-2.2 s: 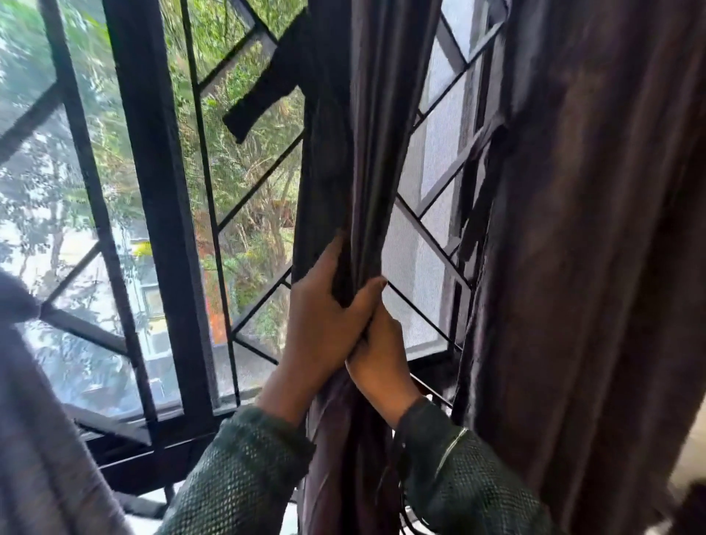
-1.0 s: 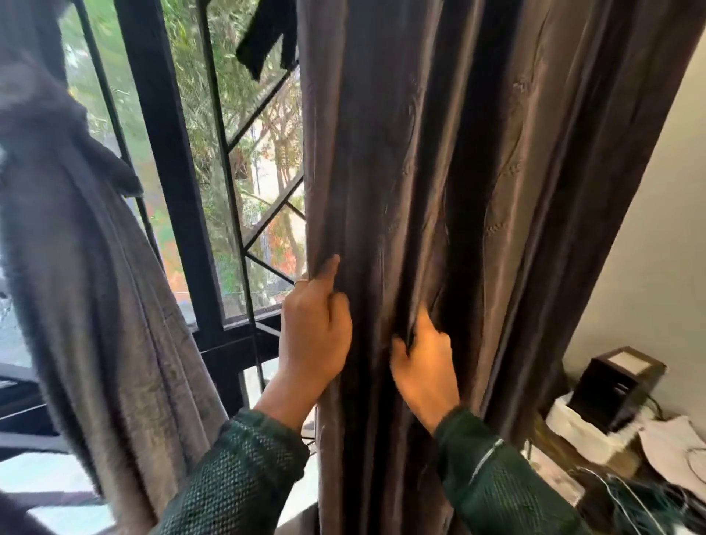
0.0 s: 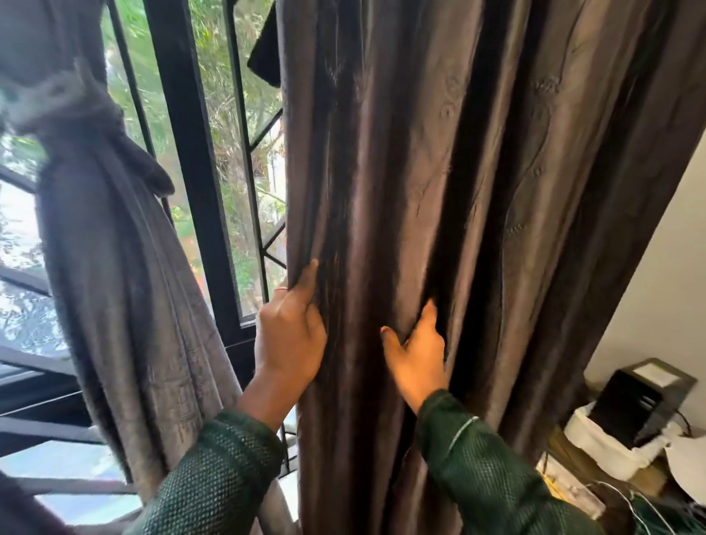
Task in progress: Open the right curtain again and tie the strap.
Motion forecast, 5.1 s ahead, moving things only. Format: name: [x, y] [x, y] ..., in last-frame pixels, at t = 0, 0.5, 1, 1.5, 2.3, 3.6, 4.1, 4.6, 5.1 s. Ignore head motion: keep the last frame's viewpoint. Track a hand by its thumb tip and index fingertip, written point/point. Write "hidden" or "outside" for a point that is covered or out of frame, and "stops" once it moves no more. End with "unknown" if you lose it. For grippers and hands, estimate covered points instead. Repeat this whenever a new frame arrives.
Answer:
dark brown curtain: [381, 254] [400, 238] [389, 250] [399, 238] [365, 232] [403, 148] [421, 106] [396, 60] [388, 25]
dark fabric curtain strap: [266, 53] [266, 53] [266, 53] [266, 53] [266, 53] [266, 53] outside outside outside
left hand: [304, 312]/[316, 267] [361, 288]/[352, 309] [327, 298]/[323, 313] [370, 295]/[346, 311] [334, 295]/[324, 314] [409, 301]/[376, 233] [386, 30]/outside outside outside
right hand: [386, 327]/[424, 290] [353, 389]/[364, 344] [405, 345]/[422, 320] [341, 384]/[336, 335] [390, 354]/[392, 300] [397, 198]/[384, 178] [407, 195]/[393, 174] [392, 186]/[384, 184] [376, 180]/[379, 147]

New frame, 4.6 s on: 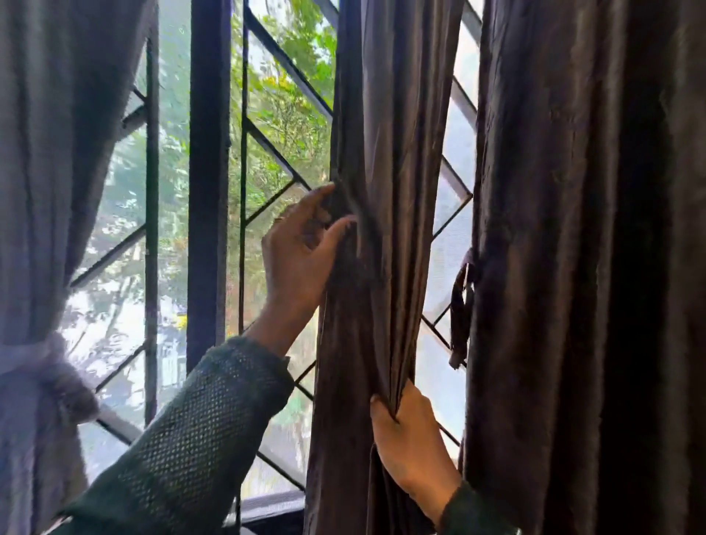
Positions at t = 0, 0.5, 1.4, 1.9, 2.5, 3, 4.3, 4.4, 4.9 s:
dark brown curtain: [381, 265] [366, 239] [356, 211] [337, 221] [349, 193] [359, 193] [314, 235] [315, 240] [311, 222]
dark fabric curtain strap: [340, 204] [255, 169] [248, 156] [217, 116] [227, 121] [239, 117] [343, 105] [347, 111] [329, 174]
left hand: [348, 215]/[333, 182] [307, 176]/[343, 185] [333, 186]/[312, 197] [293, 184]/[297, 186] [316, 187]/[335, 185] [307, 162]/[293, 54] [303, 156]/[314, 174] [303, 150]/[314, 162] [299, 149]/[297, 154]
right hand: [373, 391]/[370, 382] [352, 385]/[364, 343] [295, 396]/[350, 320] [293, 365]/[345, 253] [361, 252]/[359, 256] [396, 217]/[390, 229] [335, 104]/[337, 139] [335, 108]/[324, 130] [318, 184]/[318, 160]

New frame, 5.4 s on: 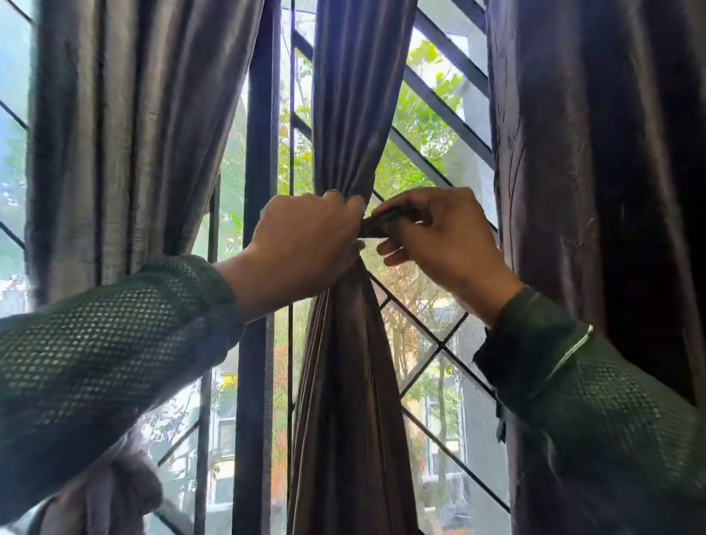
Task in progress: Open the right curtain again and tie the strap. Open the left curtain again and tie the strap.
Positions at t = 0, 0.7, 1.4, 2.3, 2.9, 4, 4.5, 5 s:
dark brown curtain: [351, 292] [358, 286] [353, 296] [358, 292] [423, 13] stops
dark fabric curtain strap: [381, 224] [384, 210] [375, 232] [370, 245] [374, 251] [401, 257] hidden hidden
dark brown curtain: [601, 232] [601, 232] [601, 232] [601, 232] [601, 232] [617, 133] [657, 98] [650, 87]
left hand: [372, 233]/[354, 200] [352, 212]/[349, 203] [366, 211]/[359, 206] [369, 249]/[364, 244] [343, 257]/[331, 255] outside outside [687, 100]/[671, 71]
right hand: [388, 218]/[368, 218] [372, 194]/[370, 200] [398, 215]/[403, 217] [371, 258]/[387, 265] [406, 262]/[412, 267] [519, 38]/[529, 44] outside outside/[626, 26]

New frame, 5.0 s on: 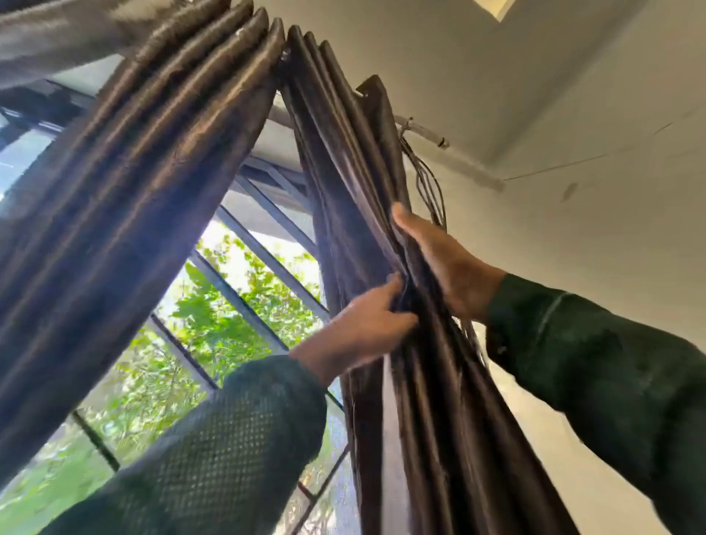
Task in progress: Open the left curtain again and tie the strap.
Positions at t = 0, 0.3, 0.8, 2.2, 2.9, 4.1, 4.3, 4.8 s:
dark brown curtain: [414, 303] [414, 313] [547, 281] outside outside outside outside outside
left hand: [423, 322]/[420, 292] [391, 307]/[391, 301] [443, 271]/[450, 275] outside outside outside outside outside
right hand: [382, 220]/[367, 251] [424, 259]/[428, 250] [568, 265]/[581, 266] outside outside outside outside outside

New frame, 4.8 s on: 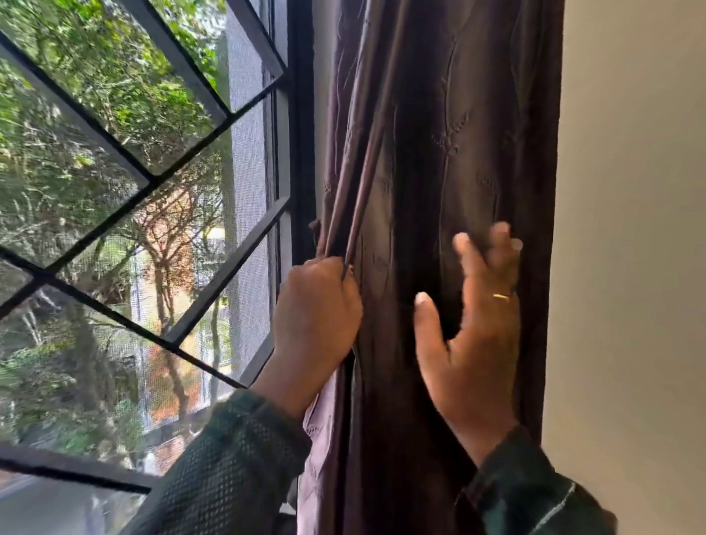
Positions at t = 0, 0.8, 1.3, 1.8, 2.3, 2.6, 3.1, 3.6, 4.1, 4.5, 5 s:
dark brown curtain: [436, 254] [446, 246] [440, 218] [432, 214] [449, 233] [436, 207] [391, 212] [433, 247] [441, 287] [463, 345] [466, 382]
left hand: [342, 263]/[338, 286] [391, 251]/[385, 295] [438, 218]/[392, 218] [378, 214]/[364, 233] [447, 209]/[435, 244] [462, 218]/[447, 254] [397, 236]/[386, 243] [435, 254]/[426, 300] [407, 341]/[425, 295] [430, 427]/[441, 385] [427, 470]/[426, 486]
right hand: [425, 291]/[463, 239] [389, 320]/[396, 255] [394, 323]/[386, 316] [421, 253]/[435, 195] [436, 236]/[434, 242] [431, 269]/[419, 238] [404, 347]/[390, 265] [420, 328]/[422, 248] [448, 338]/[497, 282] [460, 430]/[526, 368] outside/[388, 513]

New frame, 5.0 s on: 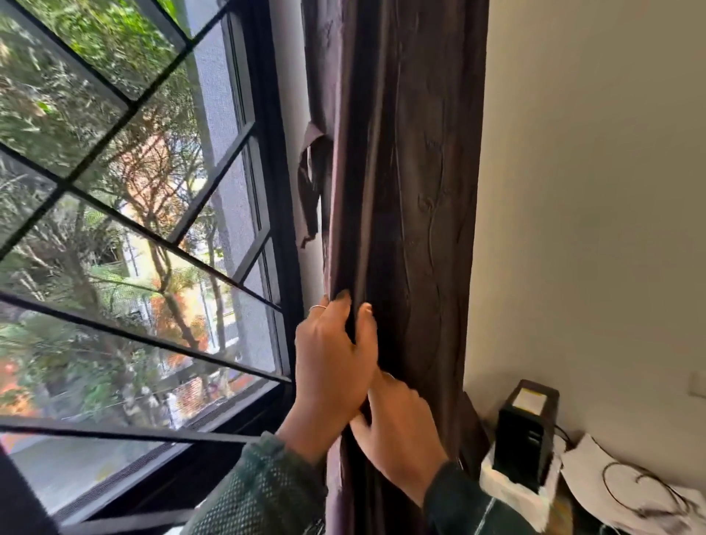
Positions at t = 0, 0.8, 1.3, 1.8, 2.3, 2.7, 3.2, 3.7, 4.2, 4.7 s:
dark brown curtain: [397, 254] [391, 262] [369, 267] [304, 253] [320, 253] [343, 259] [338, 256] [258, 251] [297, 252] [324, 248]
left hand: [362, 305]/[363, 317] [335, 301]/[341, 327] [279, 309]/[275, 326] [221, 308]/[217, 334] [235, 312]/[234, 328] [299, 321]/[293, 335] [340, 297]/[314, 332] [213, 305]/[199, 337] [211, 301]/[205, 325] [281, 311]/[273, 332]
right hand: [345, 402]/[347, 351] [359, 377]/[354, 348] [348, 367]/[368, 308] [316, 301]/[346, 279] [370, 300]/[382, 282] [385, 373]/[395, 301] [312, 417]/[304, 364] [327, 284]/[370, 265] [353, 274]/[346, 274] [350, 339]/[325, 318]

